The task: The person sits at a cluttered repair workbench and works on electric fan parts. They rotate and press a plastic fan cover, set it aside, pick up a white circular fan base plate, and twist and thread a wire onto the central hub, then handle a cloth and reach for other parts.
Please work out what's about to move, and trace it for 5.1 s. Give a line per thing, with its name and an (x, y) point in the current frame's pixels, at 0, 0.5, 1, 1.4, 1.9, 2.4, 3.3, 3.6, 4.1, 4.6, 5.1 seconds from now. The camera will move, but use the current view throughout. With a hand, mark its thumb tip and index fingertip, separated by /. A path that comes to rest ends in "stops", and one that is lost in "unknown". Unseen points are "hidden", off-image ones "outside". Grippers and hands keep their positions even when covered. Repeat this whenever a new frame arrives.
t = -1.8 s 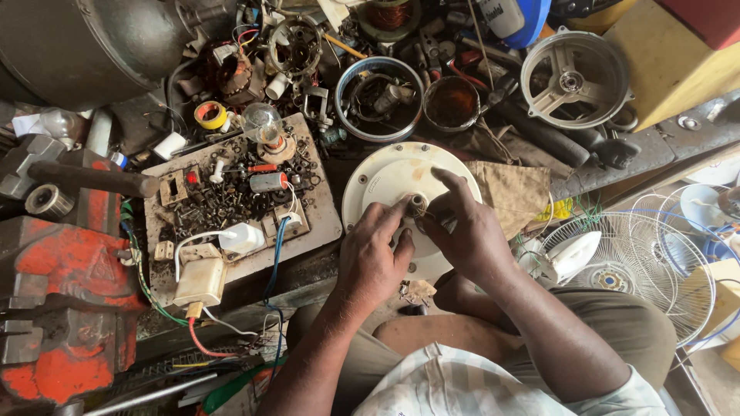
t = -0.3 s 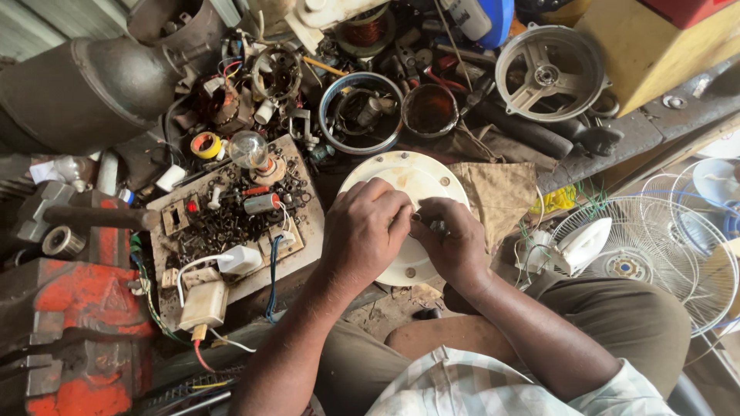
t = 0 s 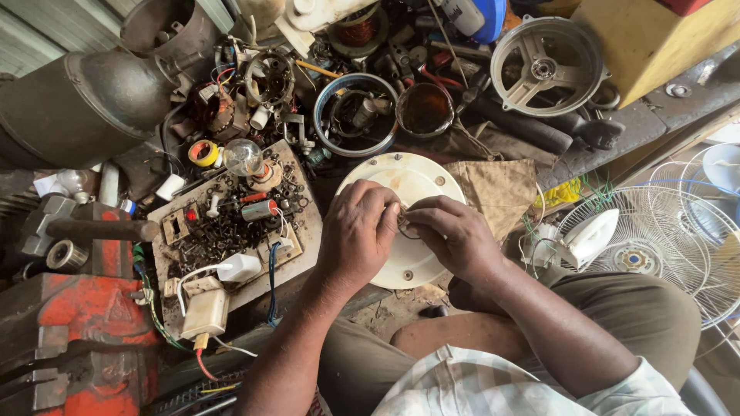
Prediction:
thin red wire: hidden hidden hidden hidden hidden hidden hidden hidden (437, 249) (430, 241) (402, 241)
thin black wire leads: (404, 214) (397, 208) (400, 201) (396, 199) (397, 204) (399, 196) (401, 205) stops
left hand: (395, 205)/(391, 201) (390, 201)/(385, 198) (389, 196)/(386, 194) (387, 192)/(383, 189) (389, 195)/(385, 190) (391, 191)/(386, 190) (410, 252)/(417, 237) (411, 252)/(418, 235) (417, 253)/(419, 238) (414, 249)/(418, 237) (401, 259)/(390, 253)
right hand: (413, 232)/(410, 217) (404, 228)/(407, 216) (408, 218)/(406, 191) (408, 229)/(407, 195) (398, 234)/(402, 196) (409, 229)/(411, 189) (443, 251)/(441, 211) (441, 255)/(446, 215) (457, 258)/(468, 227) (478, 265)/(503, 230) (421, 257)/(412, 238)

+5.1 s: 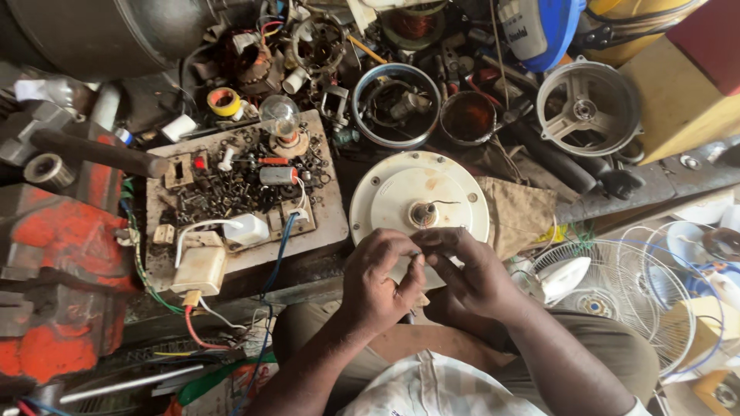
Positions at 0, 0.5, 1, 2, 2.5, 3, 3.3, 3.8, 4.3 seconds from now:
thin red wire: (421, 240) (431, 232) (432, 230) (435, 230) (438, 230) (441, 228) (442, 227) (453, 221) (458, 197)
thin black wire leads: (443, 201) (443, 201) (443, 201) (443, 201) (443, 201) (443, 201) (443, 201) (434, 228) (434, 222)
left hand: (420, 257)/(412, 249) (429, 268)/(427, 257) (421, 278)/(432, 268) (422, 260)/(409, 242) (420, 247)/(411, 244) (422, 235)/(415, 230) (419, 238)/(410, 231) (425, 248)/(420, 225) (424, 235)/(415, 202)
right hand: (431, 261)/(429, 240) (433, 258)/(439, 240) (431, 259)/(443, 231) (441, 257)/(453, 232) (431, 257)/(445, 242) (432, 256)/(449, 240) (425, 260)/(440, 243) (436, 254)/(449, 237) (435, 248)/(447, 228)

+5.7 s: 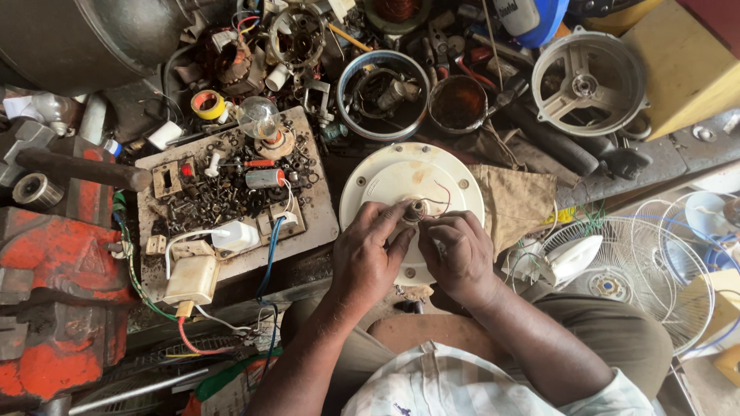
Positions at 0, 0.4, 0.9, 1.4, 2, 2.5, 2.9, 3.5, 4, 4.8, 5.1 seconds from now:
thin black wire leads: (423, 220) (421, 219) (425, 216) (427, 216) (427, 213) (427, 210) (429, 211) (440, 180) (446, 177) (441, 184) (432, 182)
left hand: (412, 234)/(408, 200) (409, 234)/(409, 198) (407, 236)/(406, 200) (407, 236)/(408, 200) (403, 237)/(408, 197) (405, 236)/(410, 196) (407, 235)/(410, 198) (403, 216)/(404, 194) (420, 206)/(420, 205) (405, 219)/(406, 210) (399, 213)/(398, 199)
right hand: (422, 232)/(434, 228) (425, 229)/(439, 215) (425, 233)/(436, 200) (424, 226)/(444, 209) (419, 232)/(431, 198) (420, 222)/(439, 199) (419, 222)/(445, 201) (418, 214)/(454, 184) (412, 218)/(448, 185) (420, 235)/(435, 194) (420, 233)/(430, 198)

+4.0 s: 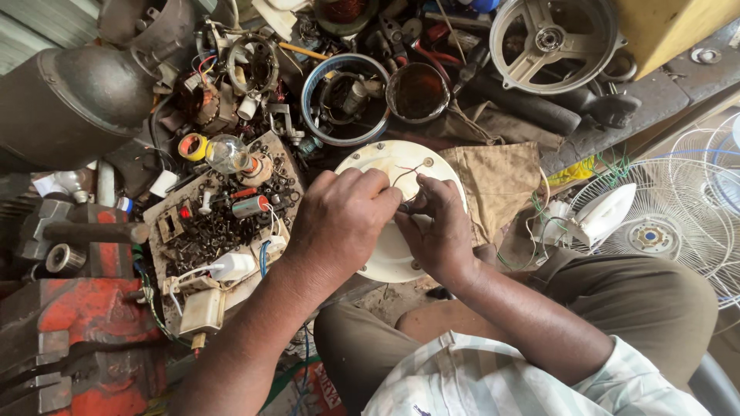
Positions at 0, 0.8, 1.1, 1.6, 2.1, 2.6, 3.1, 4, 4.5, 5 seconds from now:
thin black wire leads: (405, 174) (403, 181) (395, 182) (397, 188) (390, 193) (384, 198) (388, 193) (390, 192) (390, 195) (380, 197)
left hand: (387, 207)/(387, 206) (381, 220)/(379, 212) (378, 215)/(372, 202) (379, 209)/(372, 200) (368, 210)/(366, 206) (374, 213)/(371, 206) (383, 225)/(384, 208) (377, 205)/(377, 199) (379, 205)/(369, 193) (403, 258)/(391, 224)
right hand: (399, 215)/(422, 176) (406, 230)/(405, 190) (404, 229)/(398, 196) (399, 224)/(405, 192) (403, 218)/(402, 182) (400, 222)/(387, 175) (398, 221)/(387, 179) (398, 220)/(387, 181) (398, 220)/(394, 184) (483, 213)/(485, 183)

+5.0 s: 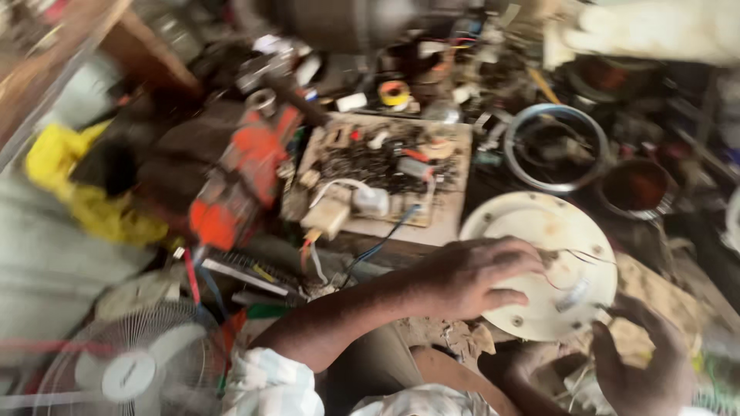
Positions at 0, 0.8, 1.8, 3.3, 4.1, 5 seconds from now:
beige cloth rag: (647, 306) (647, 306) (647, 306) (605, 339) (600, 337) (623, 335)
left hand: (523, 307)/(542, 273) (442, 330)/(449, 305) (452, 361)/(460, 341) (547, 397)/(530, 373) outside/(508, 363) outside/(568, 397)
right hand: (594, 326)/(620, 304) (599, 367)/(633, 350) (586, 384)/(610, 363) outside/(513, 388) (547, 397)/(537, 390) (579, 410)/(570, 395)

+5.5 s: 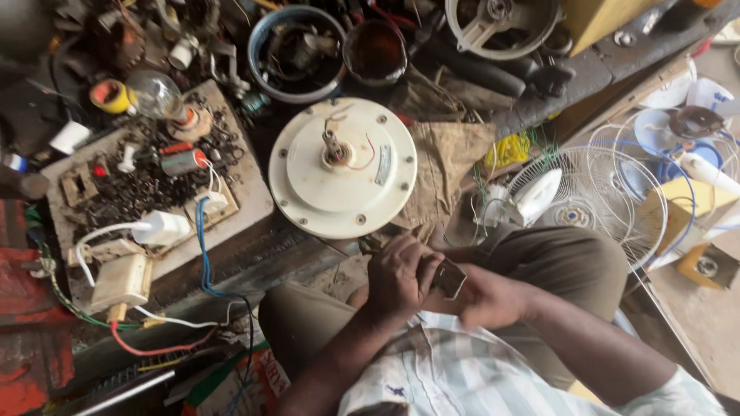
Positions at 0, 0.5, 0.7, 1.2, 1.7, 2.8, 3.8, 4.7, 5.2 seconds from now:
beige cloth rag: (442, 179) (441, 182) (441, 177) (449, 173) (457, 170) (453, 144) stops
thin red wire: (369, 162) (369, 162) (369, 162) (369, 162) (369, 162) (379, 160) (350, 193) (351, 181) (352, 176)
left hand: (440, 254)/(427, 257) (391, 241)/(410, 238) (397, 244)/(418, 228) (422, 264)/(414, 262) (415, 266)/(408, 262) (376, 185)/(381, 168) (365, 206)/(355, 199) (360, 204)/(350, 198) (356, 194)/(344, 189)
right hand: (447, 327)/(421, 289) (435, 286)/(425, 257) (429, 274)/(412, 261) (434, 265)/(428, 254) (444, 268)/(441, 252) (407, 147)/(405, 139) (378, 205)/(369, 191) (380, 212)/(371, 197) (378, 212)/(370, 197)

